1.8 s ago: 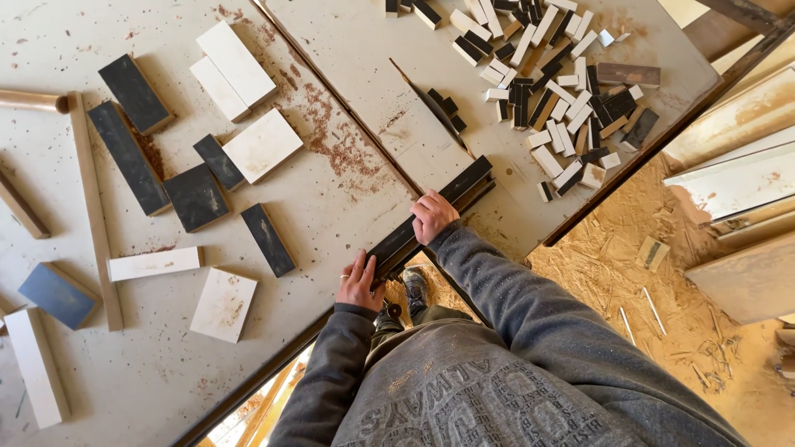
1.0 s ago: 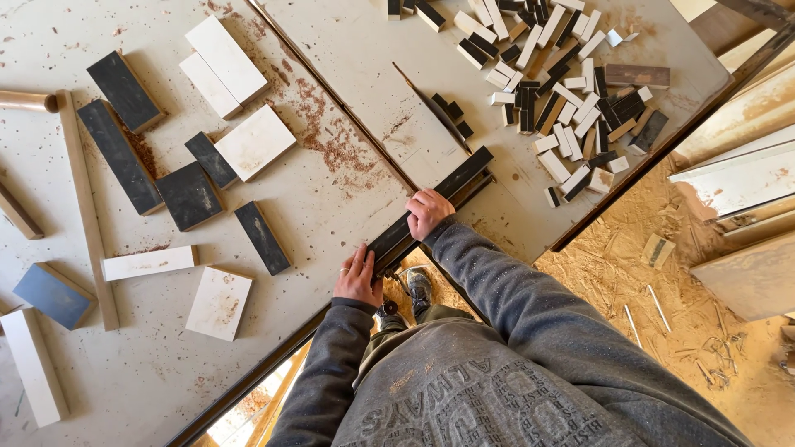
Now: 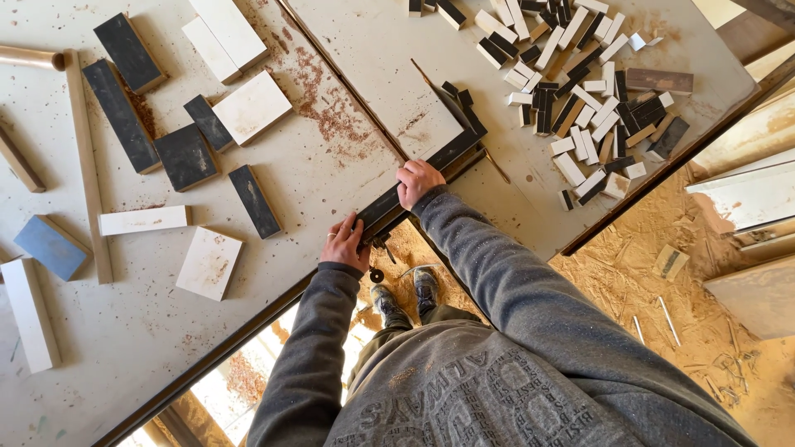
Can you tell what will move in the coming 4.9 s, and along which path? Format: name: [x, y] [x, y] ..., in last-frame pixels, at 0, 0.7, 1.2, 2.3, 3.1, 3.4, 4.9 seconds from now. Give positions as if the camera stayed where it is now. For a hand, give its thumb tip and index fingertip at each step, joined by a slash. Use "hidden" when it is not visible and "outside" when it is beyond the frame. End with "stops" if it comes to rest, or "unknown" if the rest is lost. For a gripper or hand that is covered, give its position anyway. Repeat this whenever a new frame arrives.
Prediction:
long black-faced wood strip: [415, 181] [398, 175] [436, 206] [454, 201] [427, 191] [416, 168] [464, 210]
sliding saw table with metal fence: [158, 164] [148, 157] [177, 191] [180, 193] [156, 182] [149, 156] [191, 201]
left hand: [364, 247]/[360, 220] [351, 239]/[346, 212] [382, 280]/[379, 248] [388, 278]/[394, 243] [366, 260]/[373, 227] [360, 238]/[364, 203] [395, 290]/[414, 248]
right hand: [407, 179]/[405, 181] [389, 170]/[389, 173] [424, 208]/[423, 211] [429, 213]/[428, 215] [406, 196]/[405, 197] [398, 172]/[398, 176] [439, 223]/[438, 224]

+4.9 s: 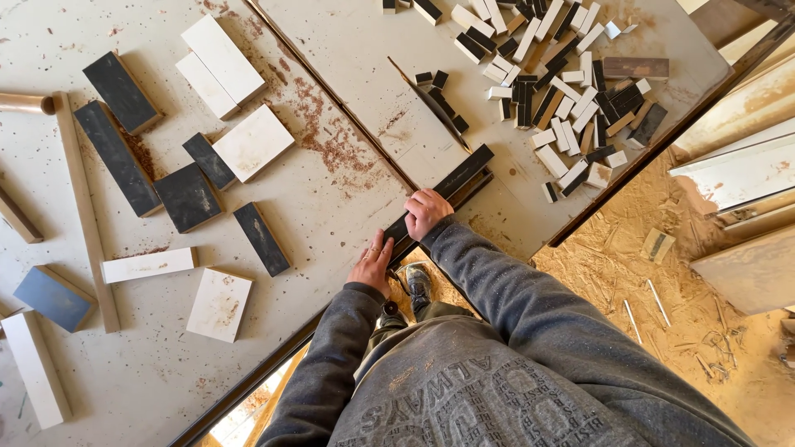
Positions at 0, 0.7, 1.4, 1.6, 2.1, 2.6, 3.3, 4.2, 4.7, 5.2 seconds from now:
long black-faced wood strip: [437, 195] [427, 183] [399, 171] [391, 162] [404, 169] [438, 199] [442, 190] [420, 179] [408, 157] [418, 167]
sliding saw table with metal fence: [159, 205] [145, 196] [122, 185] [116, 175] [126, 181] [154, 208] [155, 211] [133, 198] [127, 172] [138, 181]
left hand: [377, 279]/[392, 236] [366, 267]/[381, 228] [344, 250]/[358, 210] [340, 239]/[351, 201] [353, 247]/[362, 208] [379, 281]/[395, 235] [379, 277]/[398, 230] [365, 258]/[380, 215] [357, 232]/[370, 193] [363, 246]/[381, 205]
right hand: [413, 209]/[412, 210] [401, 199]/[401, 201] [377, 182]/[378, 185] [369, 171]/[371, 175] [380, 180]/[381, 182] [416, 210]/[413, 212] [412, 209]/[412, 211] [393, 194]/[394, 196] [380, 168]/[381, 174] [391, 181]/[392, 184]

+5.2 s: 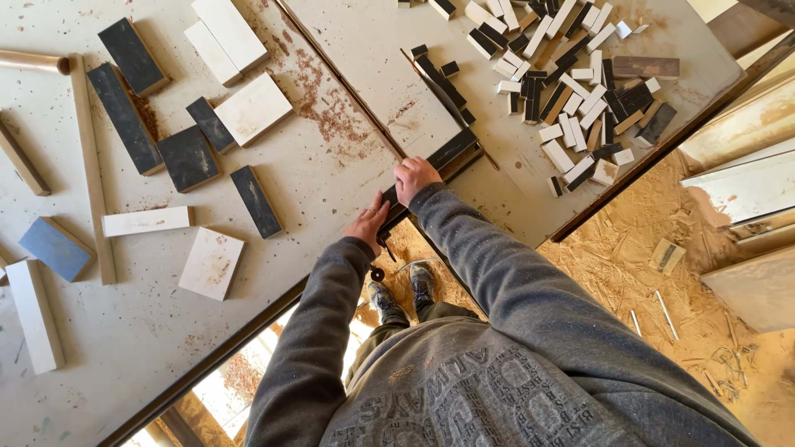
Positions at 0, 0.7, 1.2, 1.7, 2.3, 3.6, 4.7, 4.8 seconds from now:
long black-faced wood strip: [429, 165] [464, 195] [460, 189] [447, 183] [426, 167] [459, 200] [463, 190] [461, 189]
sliding saw table with metal fence: [161, 164] [185, 198] [179, 195] [165, 194] [150, 180] [184, 202] [180, 200] [177, 200]
left hand: [371, 240]/[391, 200] [400, 282]/[424, 230] [393, 273]/[419, 225] [383, 266]/[407, 217] [370, 253]/[392, 201] [396, 280]/[426, 236] [390, 282]/[425, 234] [388, 281]/[422, 233]
right hand: [402, 177]/[402, 180] [433, 213]/[429, 211] [428, 208]/[426, 211] [414, 201]/[413, 202] [398, 183]/[397, 185] [431, 216]/[430, 216] [426, 211]/[426, 213] [424, 211]/[424, 213]

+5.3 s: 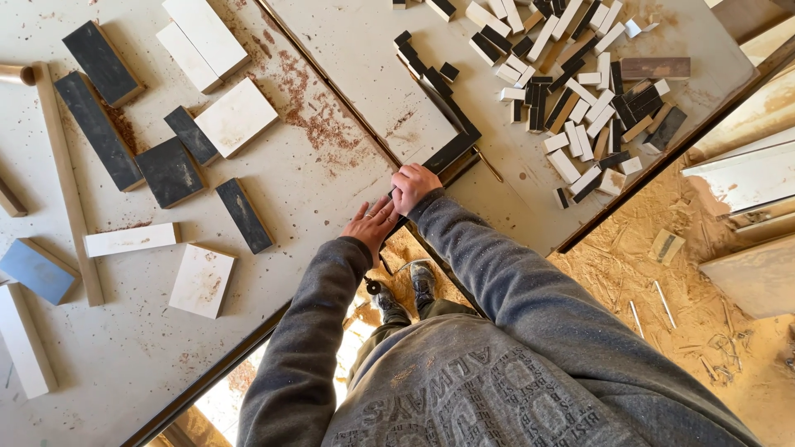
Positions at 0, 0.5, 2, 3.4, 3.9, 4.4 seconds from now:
long black-faced wood strip: [432, 166] [420, 150] [466, 181] [426, 155] [437, 169] [471, 195]
sliding saw table with metal fence: [139, 181] [129, 166] [161, 199] [131, 176] [136, 184] [171, 208]
left hand: [367, 257]/[400, 207] [359, 244]/[384, 186] [420, 246]/[423, 211] [388, 219]/[390, 180] [402, 228]/[401, 190] [426, 257]/[432, 217]
right hand: [399, 184]/[400, 187] [385, 166]/[387, 170] [427, 205]/[425, 205] [391, 173]/[393, 177] [404, 184]/[405, 187] [435, 214]/[434, 215]

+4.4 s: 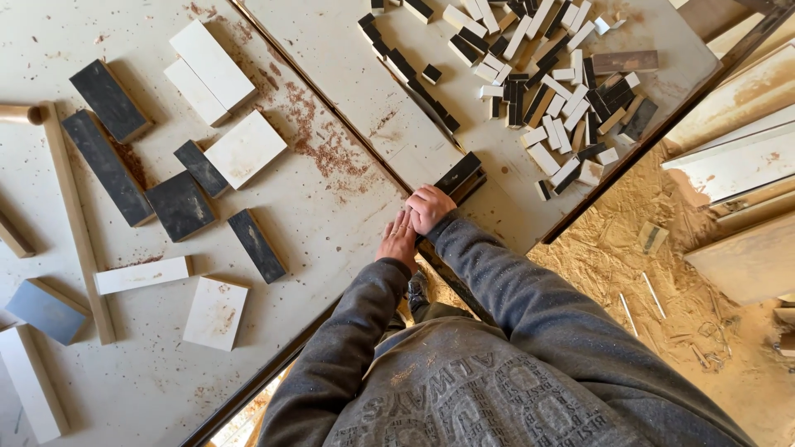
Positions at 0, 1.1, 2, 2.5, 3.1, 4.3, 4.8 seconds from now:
long black-faced wood strip: [447, 185] [437, 173] [401, 156] [428, 176] [450, 179] [425, 174] [409, 167]
sliding saw table with metal fence: [150, 215] [136, 208] [108, 193] [131, 212] [144, 218] [123, 214] [110, 208]
left hand: [409, 249]/[412, 210] [399, 242]/[402, 205] [375, 218]/[378, 188] [396, 236]/[403, 203] [412, 250]/[426, 209] [396, 237]/[403, 203] [382, 227]/[389, 195]
right hand: [414, 205]/[413, 206] [400, 193]/[403, 200] [367, 173]/[371, 177] [393, 190]/[398, 197] [415, 199]/[415, 201] [393, 189]/[395, 196] [377, 180]/[381, 185]

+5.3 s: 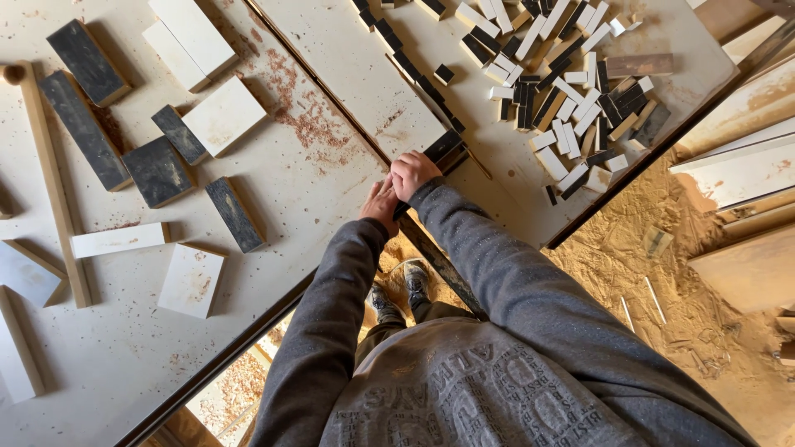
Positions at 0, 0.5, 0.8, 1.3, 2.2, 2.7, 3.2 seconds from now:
long black-faced wood strip: [431, 155] [453, 173] [465, 178] [462, 161] [409, 167] [266, 234] [161, 172]
sliding saw table with metal fence: [127, 180] [147, 186] [142, 190] [116, 198] [85, 223] [53, 221] [53, 221]
left hand: [396, 216]/[408, 184] [418, 237]/[424, 199] [403, 248]/[411, 210] [391, 263]/[383, 230] [370, 259]/[351, 231] [282, 260]/[280, 252] [188, 206]/[166, 202]
right hand: [395, 170]/[398, 174] [416, 185]/[417, 187] [443, 193]/[435, 192] [468, 175]/[448, 170] [412, 162]/[391, 152] [289, 242]/[278, 212] [276, 256]/[265, 242]

